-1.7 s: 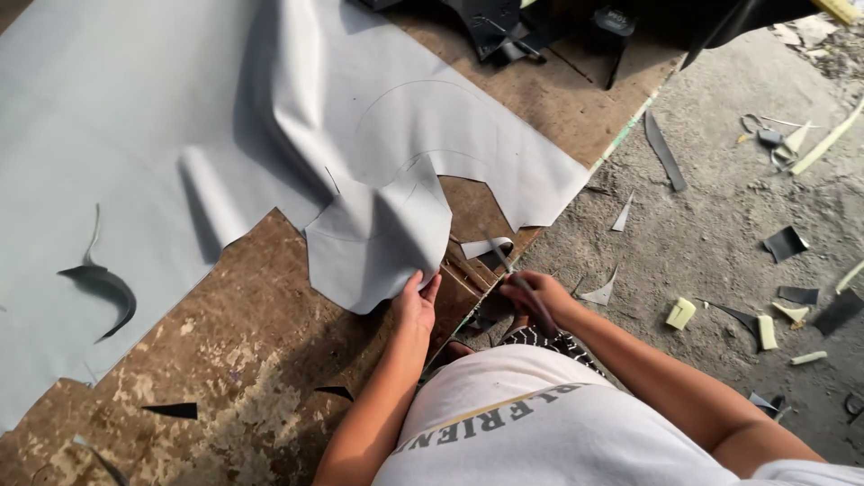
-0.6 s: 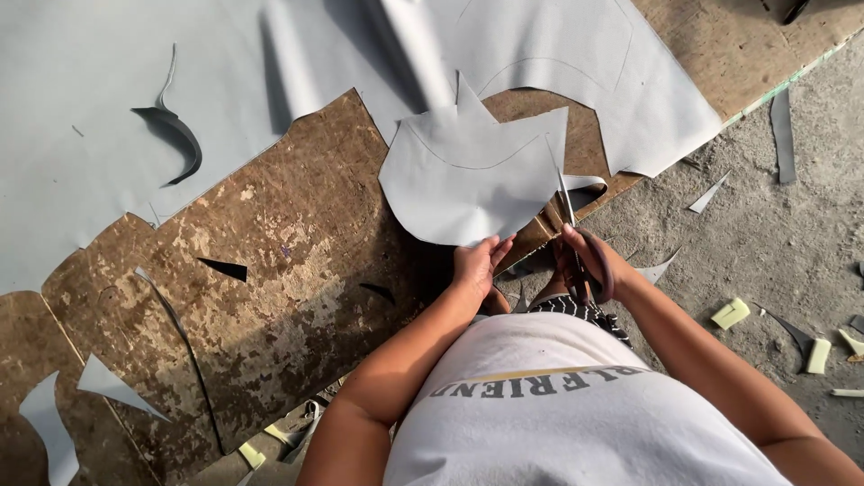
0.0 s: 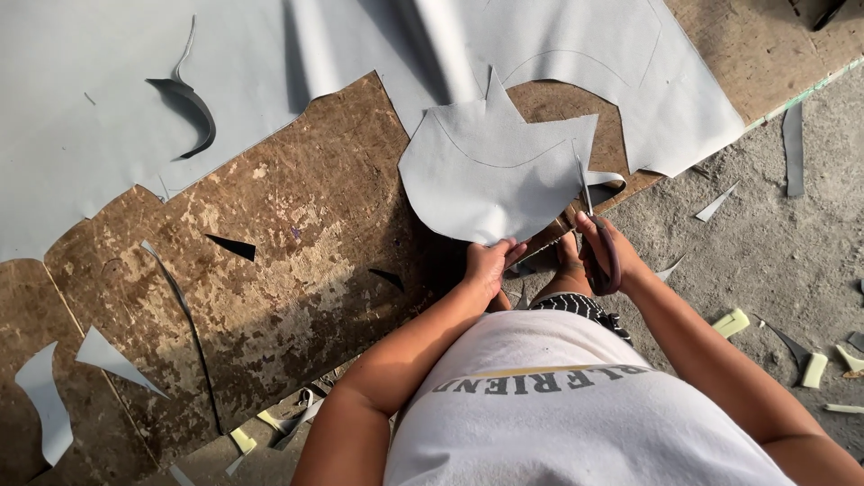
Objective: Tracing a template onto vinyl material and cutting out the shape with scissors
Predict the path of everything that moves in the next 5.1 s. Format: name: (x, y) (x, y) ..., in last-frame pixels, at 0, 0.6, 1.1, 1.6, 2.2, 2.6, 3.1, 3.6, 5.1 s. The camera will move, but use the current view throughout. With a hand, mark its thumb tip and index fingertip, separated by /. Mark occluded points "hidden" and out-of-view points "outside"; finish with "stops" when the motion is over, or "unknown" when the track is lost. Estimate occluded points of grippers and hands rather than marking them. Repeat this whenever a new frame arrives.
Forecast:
large scissors with dark handles: (593, 227) (600, 218) (610, 204) (560, 246) (542, 269) (549, 264) (551, 273) (548, 276) (518, 262)
curved gray vinyl piece: (493, 182) (504, 185) (475, 193) (431, 183) (446, 199) (445, 190) (402, 168) (395, 168) (436, 213)
left hand: (515, 236)/(511, 237) (518, 242)/(510, 237) (451, 245)/(442, 227) (412, 198)/(405, 194) (441, 225)/(416, 212) (434, 234)/(413, 221) (395, 225)/(372, 200) (389, 236)/(371, 214) (454, 250)/(415, 233)
right hand: (581, 209)/(583, 230) (586, 197)/(586, 223) (604, 185)/(595, 214) (549, 253)/(559, 258) (530, 280)/(533, 276) (536, 277)/(533, 267) (561, 312)/(522, 268) (552, 317)/(528, 275) (504, 270)/(513, 278)

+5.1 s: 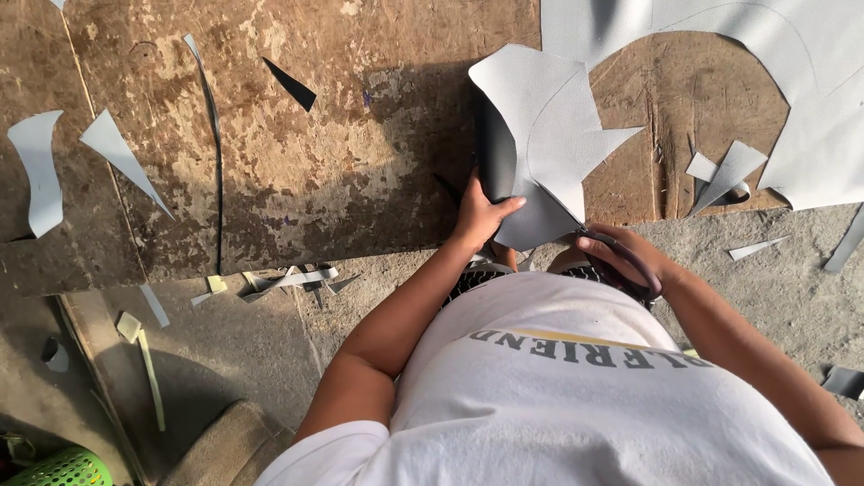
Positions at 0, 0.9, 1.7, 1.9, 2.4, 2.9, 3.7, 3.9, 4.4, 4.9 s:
large scissors with dark handles: (594, 238) (571, 218) (629, 235) (624, 236) (653, 245) (658, 246) (638, 226) (640, 228) (629, 219) (639, 200)
curved gray vinyl piece: (527, 149) (523, 146) (554, 177) (558, 177) (581, 143) (601, 131) (589, 130) (587, 129) (585, 150) (592, 171)
left hand: (529, 196)/(492, 160) (547, 200)/(505, 169) (534, 127)/(496, 93) (535, 129)/(510, 108) (573, 138)/(548, 80) (584, 156)/(555, 70) (591, 161)/(560, 94) (592, 166)/(559, 104) (610, 183)/(577, 134) (615, 202)/(587, 159)
right hand: (578, 240)/(579, 250) (551, 203)/(549, 229) (613, 227)/(611, 260) (607, 230)/(597, 254) (663, 268)/(622, 237) (666, 291)/(631, 251) (620, 258)/(608, 214) (615, 256)/(602, 216) (616, 234)/(607, 214) (621, 211)/(615, 198)

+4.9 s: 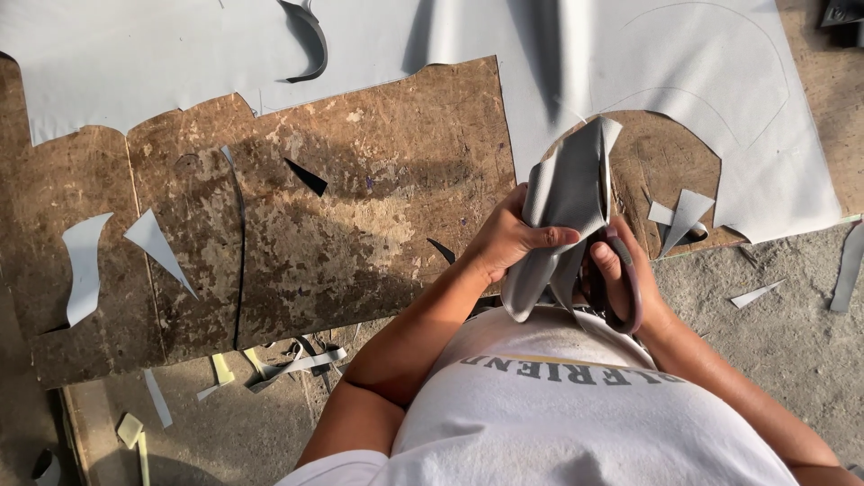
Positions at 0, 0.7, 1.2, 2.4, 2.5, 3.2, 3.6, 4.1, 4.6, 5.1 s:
large scissors with dark handles: (607, 236) (688, 190) outside (640, 160) (627, 156) (599, 147) (599, 126) (599, 111) (853, 164) outside
curved gray vinyl piece: (560, 213) (579, 221) (736, 149) outside stops
large gray vinyl sheet: (371, 38) (371, 38) (371, 38) (371, 38) (385, 18) outside outside outside outside outside
left hand: (581, 233)/(554, 204) (615, 249)/(590, 208) (657, 103)/(638, 104) (577, 137)/(580, 108) (577, 134)/(579, 106) (581, 112)/(582, 113) (579, 107)/(577, 111) (565, 117)/(562, 120) (667, 122)/(670, 111) (809, 66)/(773, 64)
right hand: (594, 247)/(589, 238) (636, 208)/(658, 181) (830, 113)/outside (635, 140)/(620, 178) (622, 133)/(606, 168) (589, 123)/(583, 156) (586, 102)/(584, 133) (588, 94)/(587, 122) (828, 144)/(819, 174) outside

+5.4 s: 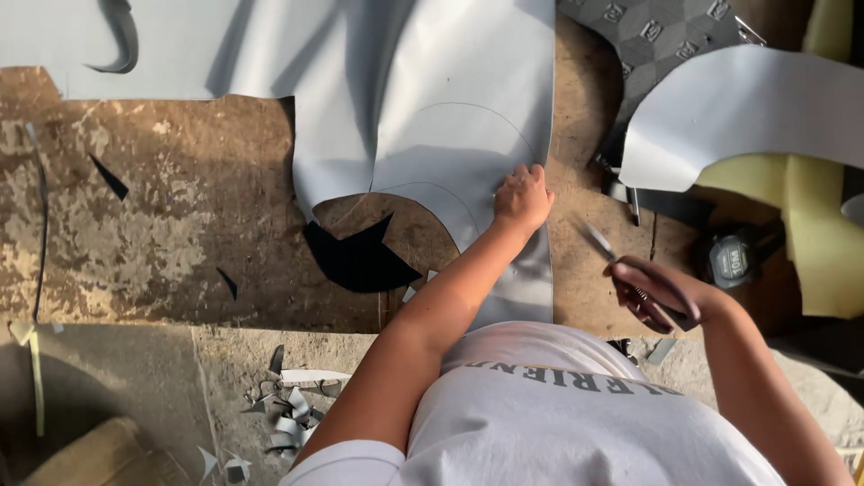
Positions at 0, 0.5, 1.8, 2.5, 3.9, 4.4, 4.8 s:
large scissors with dark handles: (628, 273) (595, 193) (542, 146) (516, 112) (441, 107) (489, 110) (575, 287)
arched gray vinyl piece: hidden hidden hidden hidden (484, 165) (483, 172) (513, 199)
large gray vinyl sheet: (257, 47) (384, 104) (385, 114) (377, 101) (199, 72) stops
left hand: (548, 192)/(537, 184) (560, 205)/(551, 200) (554, 218)/(554, 206) (554, 217)/(558, 202) (556, 217)/(556, 210) (550, 214)/(542, 210) (458, 132)/(447, 109)
right hand: (609, 262)/(617, 291) (579, 200)/(593, 213) (525, 156)/(544, 160) (515, 131)/(522, 129) (441, 133)/(452, 121) (478, 148)/(511, 120) (553, 296)/(580, 284)

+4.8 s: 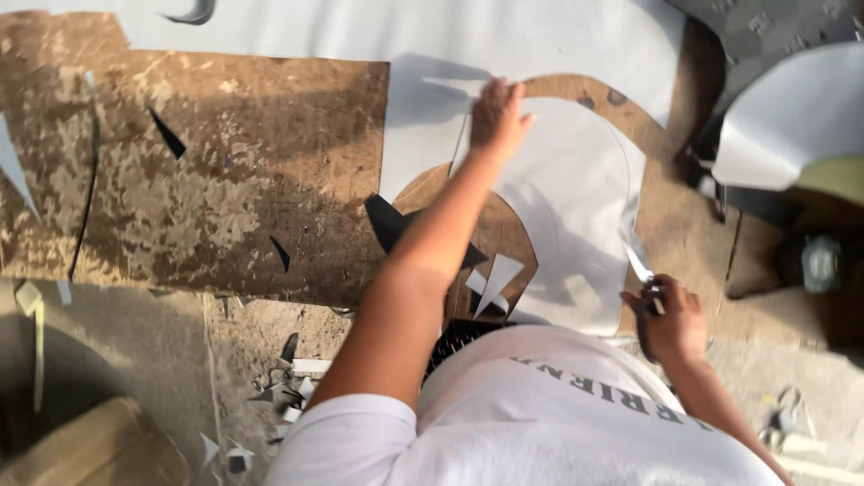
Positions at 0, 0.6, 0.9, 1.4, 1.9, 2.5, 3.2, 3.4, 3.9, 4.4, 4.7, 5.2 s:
large scissors with dark handles: (648, 286) (695, 300) (671, 287) (560, 385) (542, 360) (549, 361) (562, 337) (572, 329) (591, 302) (599, 277) (608, 295) (600, 287)
arched gray vinyl piece: (574, 196) (589, 208) (548, 219) (547, 219) (547, 219) (547, 219) (540, 223) (542, 220) (538, 217) (537, 188) stops
left hand: (532, 120)/(525, 96) (504, 167)/(491, 161) (448, 215)/(437, 197) (552, 301)/(580, 281) (562, 303)/(590, 273) (565, 305)/(569, 302) (564, 308)/(568, 307) (565, 309)/(567, 307) (565, 310)/(565, 310) (553, 278)/(544, 265) (588, 265)/(583, 238) (591, 258)/(584, 260)
right hand: (625, 294)/(651, 284) (681, 300)/(705, 285) (674, 292)/(673, 288) (561, 381)/(539, 386) (549, 352)/(526, 345) (543, 346)/(534, 356) (562, 324)/(551, 333) (572, 312)/(559, 325) (590, 283)/(579, 303) (593, 260)/(584, 278) (597, 284)/(596, 296) (594, 271)/(589, 289)

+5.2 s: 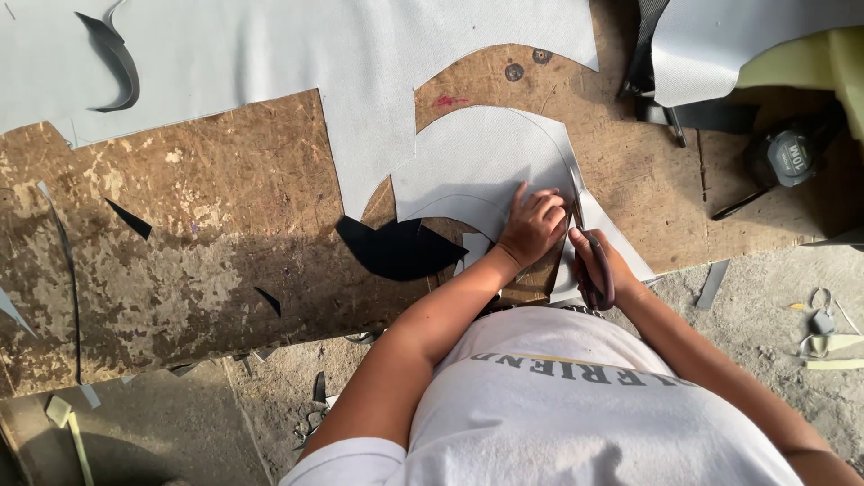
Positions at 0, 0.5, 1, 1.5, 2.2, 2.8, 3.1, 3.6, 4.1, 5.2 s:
large scissors with dark handles: (583, 240) (592, 239) (603, 223) (611, 204) (625, 181) (640, 173) (637, 180) (636, 184) (602, 180) (601, 159)
arched gray vinyl piece: (497, 162) (506, 159) (516, 151) (524, 148) (533, 146) (544, 160) (544, 160) (544, 160) (544, 160) (509, 130)
left hand: (565, 215)/(560, 219) (571, 224)/(565, 226) (572, 235)/(567, 231) (567, 226)/(575, 210) (563, 239)/(573, 228) (564, 217)/(577, 195) (563, 218)/(582, 192) (456, 233)/(472, 211) (394, 260)/(411, 243) (535, 217)/(533, 206)
right hand: (572, 227)/(575, 245) (580, 227)/(581, 246) (592, 214)/(594, 233) (598, 194)/(601, 215) (609, 179)/(620, 194) (615, 175)/(642, 175) (631, 198)/(652, 177) (625, 202)/(649, 180) (585, 191)/(611, 165) (587, 165)/(590, 161)

